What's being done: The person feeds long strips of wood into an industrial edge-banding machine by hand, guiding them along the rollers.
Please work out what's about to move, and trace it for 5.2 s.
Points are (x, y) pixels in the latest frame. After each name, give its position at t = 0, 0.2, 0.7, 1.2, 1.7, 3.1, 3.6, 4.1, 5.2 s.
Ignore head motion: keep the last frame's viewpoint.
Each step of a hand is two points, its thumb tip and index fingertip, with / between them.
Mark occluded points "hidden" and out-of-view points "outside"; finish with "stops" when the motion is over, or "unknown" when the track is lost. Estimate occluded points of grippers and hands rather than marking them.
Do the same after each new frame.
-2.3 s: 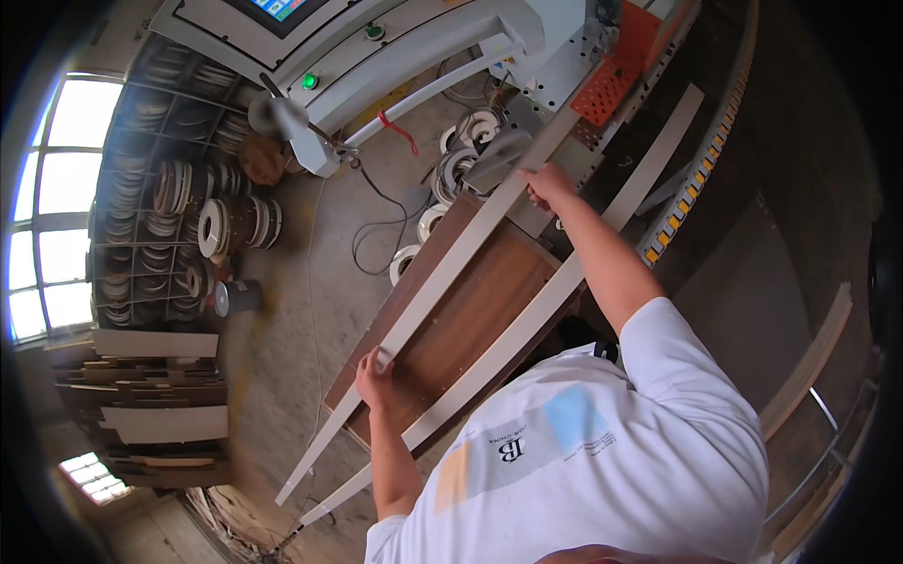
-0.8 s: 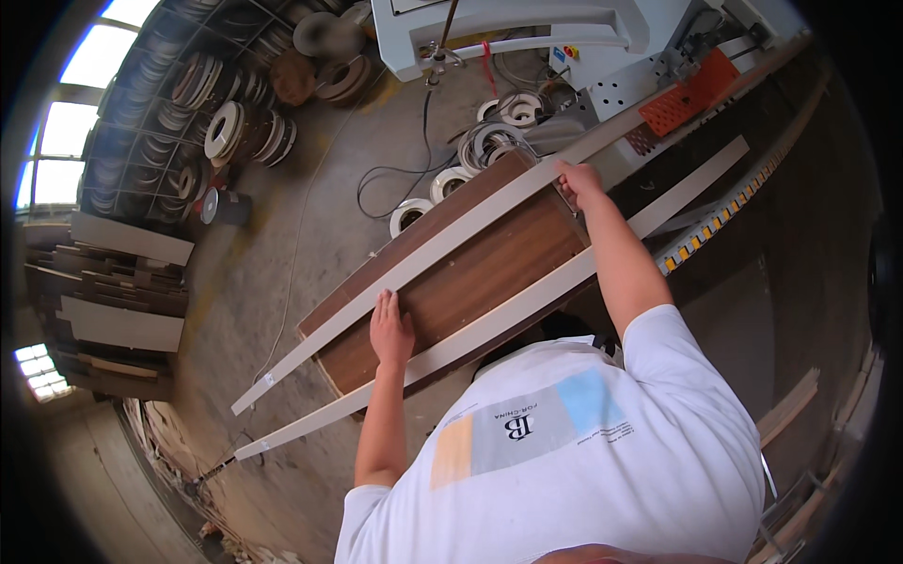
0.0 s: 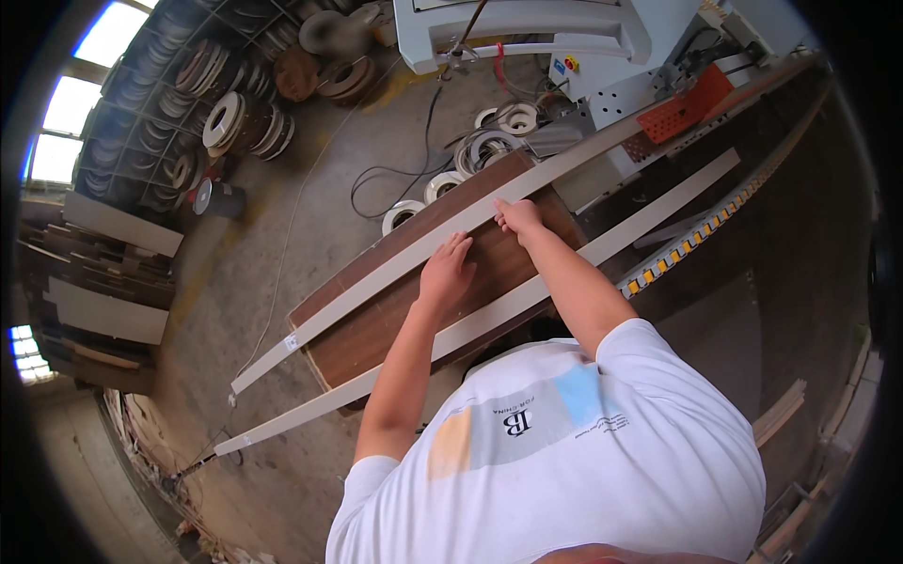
long pale wood strip: (483, 210) (498, 201) (504, 197) (508, 192) (508, 195) (556, 166) (574, 155) (596, 143) hidden
left hand: (469, 268)/(464, 240) (429, 294)/(419, 268) (419, 299)/(406, 275) (475, 268)/(465, 242) (403, 310)/(388, 289) (456, 275)/(455, 285) (456, 274)/(456, 284) (454, 281)/(453, 291) (446, 273)/(446, 285)
right hand: (489, 200)/(494, 217) (512, 187)/(517, 203) (562, 156)/(567, 175) (480, 213)/(488, 228) (534, 176)/(539, 191) (529, 178)/(534, 191) (519, 187)/(526, 203) (535, 176)/(541, 193) (598, 161)/(599, 167)

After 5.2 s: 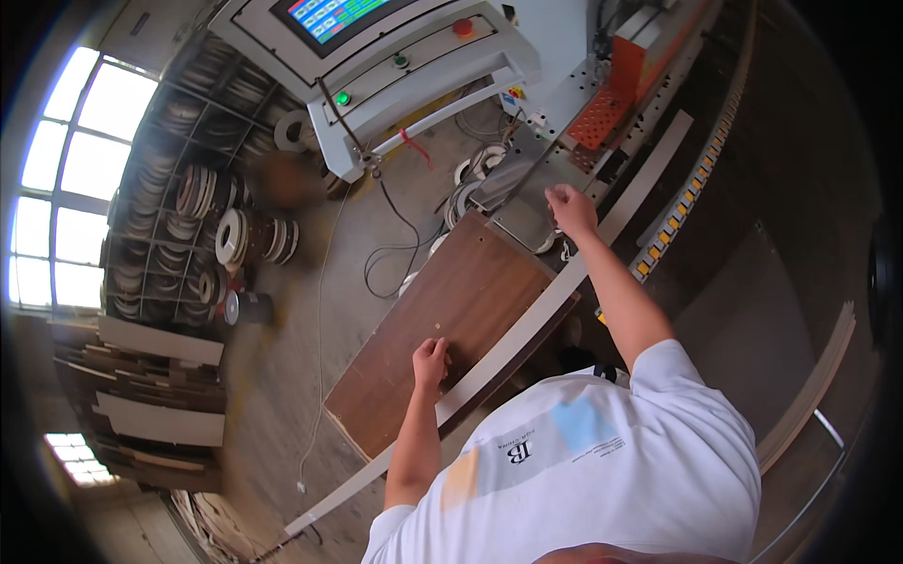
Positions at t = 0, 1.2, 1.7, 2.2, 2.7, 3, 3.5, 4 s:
long pale wood strip: (519, 333) (504, 268) (463, 287) (453, 287) (450, 288) (453, 286) (463, 275) (462, 267)
left hand: (444, 338)/(447, 349) (426, 388)/(414, 368) (405, 384)/(390, 367) (401, 374)/(386, 360) (399, 366)/(382, 351) (399, 366)/(382, 351) (419, 344)/(402, 327) (452, 301)/(433, 279)
right hand: (551, 188)/(556, 192) (561, 220)/(577, 232) (518, 228)/(532, 244) (511, 211)/(520, 224) (512, 205)/(522, 218) (513, 203)/(525, 218) (539, 178)/(549, 191) (531, 187)/(543, 204)

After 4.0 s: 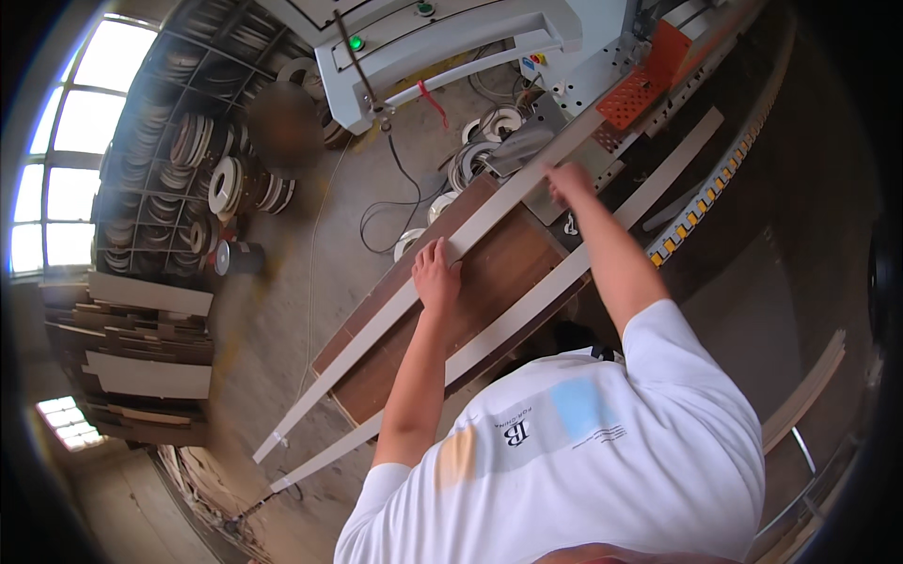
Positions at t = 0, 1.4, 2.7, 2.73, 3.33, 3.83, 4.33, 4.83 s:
long pale wood strip: (471, 231) (461, 243) (476, 231) (478, 229) (491, 217) (512, 199) (522, 189) (539, 175)
left hand: (459, 267)/(441, 243) (470, 285)/(461, 277) (470, 292)/(457, 274) (470, 291)/(458, 273) (406, 349)/(390, 332) (451, 308)/(439, 287) (478, 295)/(472, 280) (464, 298)/(466, 309)
right hand: (553, 158)/(563, 177) (464, 242)/(476, 257) (474, 234)/(487, 247) (467, 241)/(480, 254) (515, 189)/(523, 202) (523, 191)/(533, 204) (474, 233)/(482, 244) (519, 189)/(527, 202)

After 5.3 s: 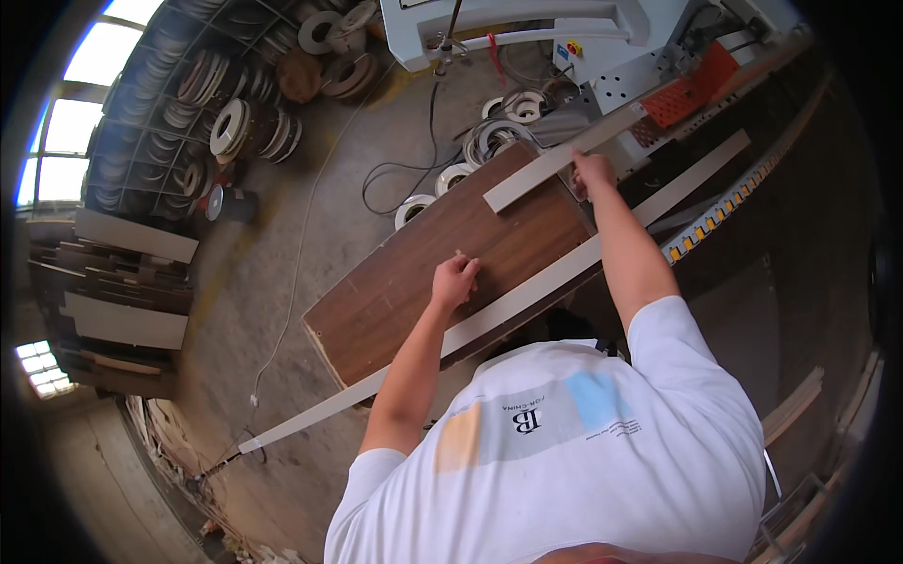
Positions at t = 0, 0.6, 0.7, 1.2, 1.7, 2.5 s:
long pale wood strip: (584, 144) (620, 129) (621, 126) (640, 117) hidden hidden
long pale wood strip: (511, 303) (511, 303) (511, 303) (511, 303) (511, 303) (601, 225)
left hand: (477, 260)/(475, 273) (483, 262)/(481, 274) (479, 265)/(477, 277) (477, 263)/(475, 276) (468, 255)/(468, 270) (495, 247)/(492, 260)
right hand: (570, 148)/(576, 171) (561, 161)/(567, 177) (567, 156)/(572, 174) (615, 126)/(617, 146) (609, 140)/(613, 166) (658, 202)/(661, 208)

